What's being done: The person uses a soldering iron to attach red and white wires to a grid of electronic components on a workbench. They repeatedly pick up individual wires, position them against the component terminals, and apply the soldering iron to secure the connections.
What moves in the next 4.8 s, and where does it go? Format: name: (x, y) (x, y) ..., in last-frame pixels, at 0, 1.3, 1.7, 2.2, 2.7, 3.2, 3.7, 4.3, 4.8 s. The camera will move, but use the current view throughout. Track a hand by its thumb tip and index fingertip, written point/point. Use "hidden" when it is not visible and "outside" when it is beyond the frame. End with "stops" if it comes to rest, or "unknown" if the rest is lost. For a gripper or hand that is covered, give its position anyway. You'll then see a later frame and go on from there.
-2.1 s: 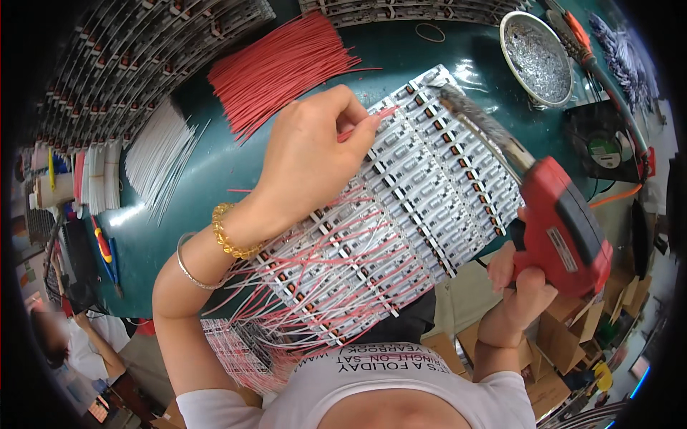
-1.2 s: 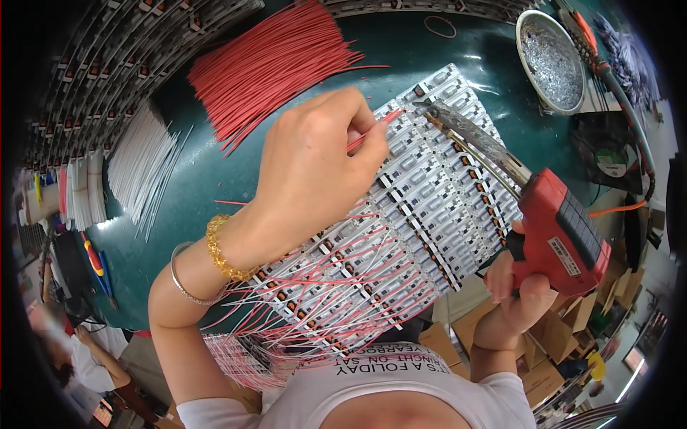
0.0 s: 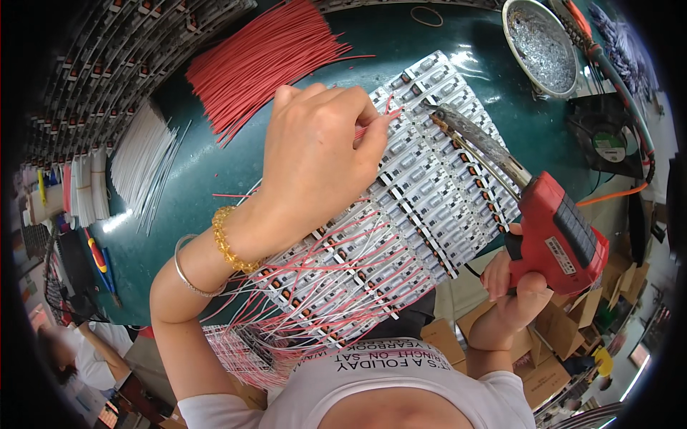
red soldering gun: (554, 227) (559, 249) (542, 247) (541, 251) (548, 264) (560, 264) (571, 266) (552, 269) (544, 262)
small bunch of red wires: (365, 130) (386, 142) (395, 143) (395, 143) (393, 143) (376, 134) (376, 134) hidden hidden
small bunch of red wires: hidden hidden hidden hidden hidden hidden (278, 53) (383, 170) (380, 173)
left hand: (386, 123)/(366, 129) (402, 133)/(395, 132) (406, 139)/(399, 137) (408, 138)/(398, 135) (406, 137)/(398, 135) (355, 89)/(345, 80) (283, 54)/(271, 59) (400, 170)/(382, 172) (394, 173)/(378, 176)
right hand: (540, 282)/(517, 220) (547, 304)/(517, 235) (525, 299)/(505, 254) (523, 301)/(505, 248) (522, 313)/(511, 247) (540, 311)/(518, 242) (566, 309)/(531, 254) (538, 319)/(511, 254) (524, 311)/(503, 258)

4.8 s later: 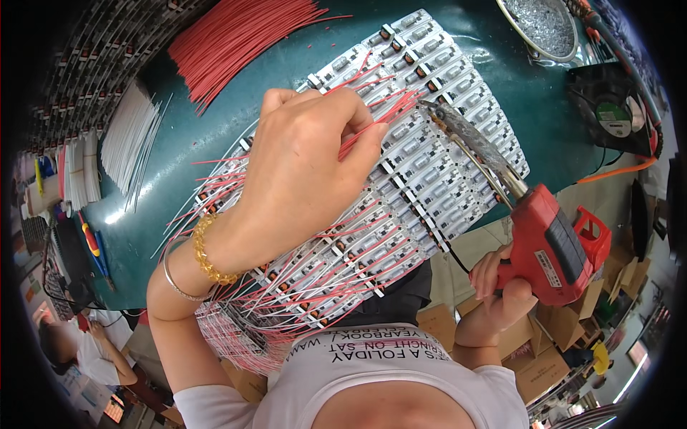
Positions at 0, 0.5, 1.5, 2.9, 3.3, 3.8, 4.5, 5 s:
red soldering gun: (547, 238) (547, 238) (563, 254) (559, 264) (553, 269) (549, 275) (555, 279) (547, 283)
small bunch of red wires: (360, 133) (357, 135) (267, 115) (380, 119) (386, 154) (388, 156) (388, 179) (386, 178)
left hand: (376, 134)/(358, 137) (376, 134)/(357, 137) (261, 138)/(250, 134) (378, 136)/(367, 135) (402, 149)/(388, 157) (402, 150)/(391, 157) (408, 172)/(397, 175) (408, 171)/(394, 176)
right hand: (526, 292)/(503, 233) (524, 291)/(503, 220) (549, 304)/(520, 232) (535, 313)/(517, 241) (533, 318)/(514, 248) (520, 321)/(511, 254) (533, 330)/(517, 254) (521, 328)/(511, 266)

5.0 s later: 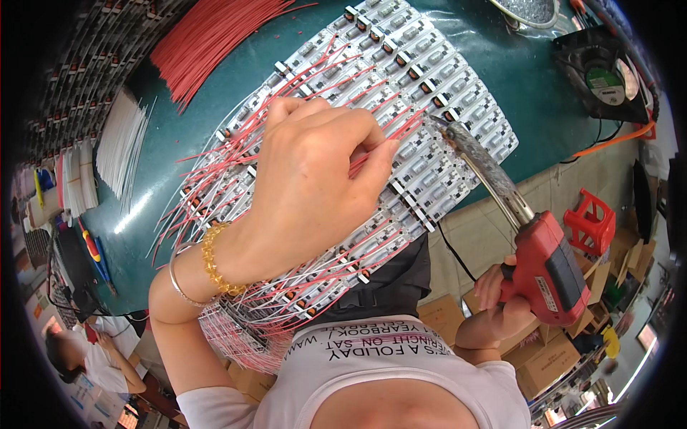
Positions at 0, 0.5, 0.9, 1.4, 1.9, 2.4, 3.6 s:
red soldering gun: (549, 264) (563, 269) (551, 270) (551, 275) (557, 284) (545, 279) (542, 289)
small bunch of red wires: (363, 158) (356, 154) (374, 168) (373, 169) (379, 184) (396, 182) (404, 198)
left hand: (385, 150)/(370, 155) (386, 144)/(373, 151) (397, 157)/(385, 164) (396, 157)/(382, 166) (401, 176)/(390, 185) (411, 173)/(400, 183) (418, 186)/(405, 199)
right hand: (522, 314)/(508, 248) (538, 320)/(522, 241) (529, 319)/(511, 250) (527, 322)/(513, 252) (535, 330)/(520, 257) (523, 325)/(507, 263) (524, 327)/(511, 267)

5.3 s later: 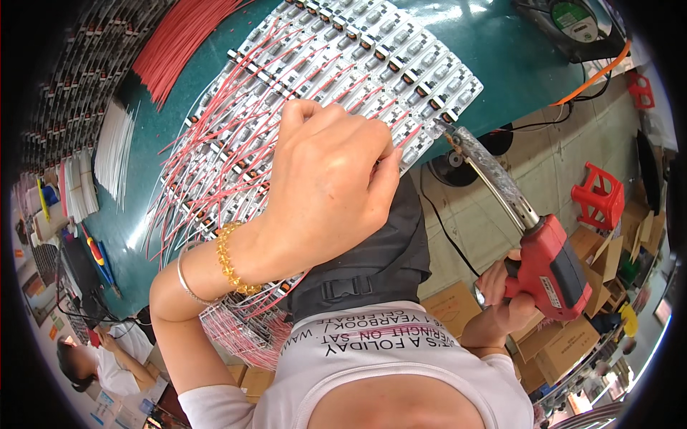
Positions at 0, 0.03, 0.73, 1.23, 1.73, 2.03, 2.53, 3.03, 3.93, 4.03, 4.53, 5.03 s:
red soldering gun: (551, 264) (550, 264) (542, 270) (560, 264) (626, 248) hidden (630, 197) (506, 95) (475, 103) (478, 105) (487, 122) (464, 116)
small bunch of white wires: hidden hidden hidden hidden hidden hidden (116, 124) (223, 46) (244, 58) (244, 56) (227, 93) (228, 93)
left hand: (384, 152)/(375, 168) (384, 152)/(375, 168) (393, 160)/(388, 168) (409, 158)/(393, 166) (348, 189)/(341, 171) (133, 151)/(129, 139) (115, 136)/(114, 137) (226, 52)/(226, 65) (248, 55)/(242, 67) (247, 55)/(241, 67) (239, 84)/(229, 100) (241, 85)/(226, 101)
right hand: (530, 308)/(514, 239) (530, 308)/(514, 238) (527, 315)/(514, 243) (536, 308)/(527, 233) (612, 257)/(606, 212) unknown

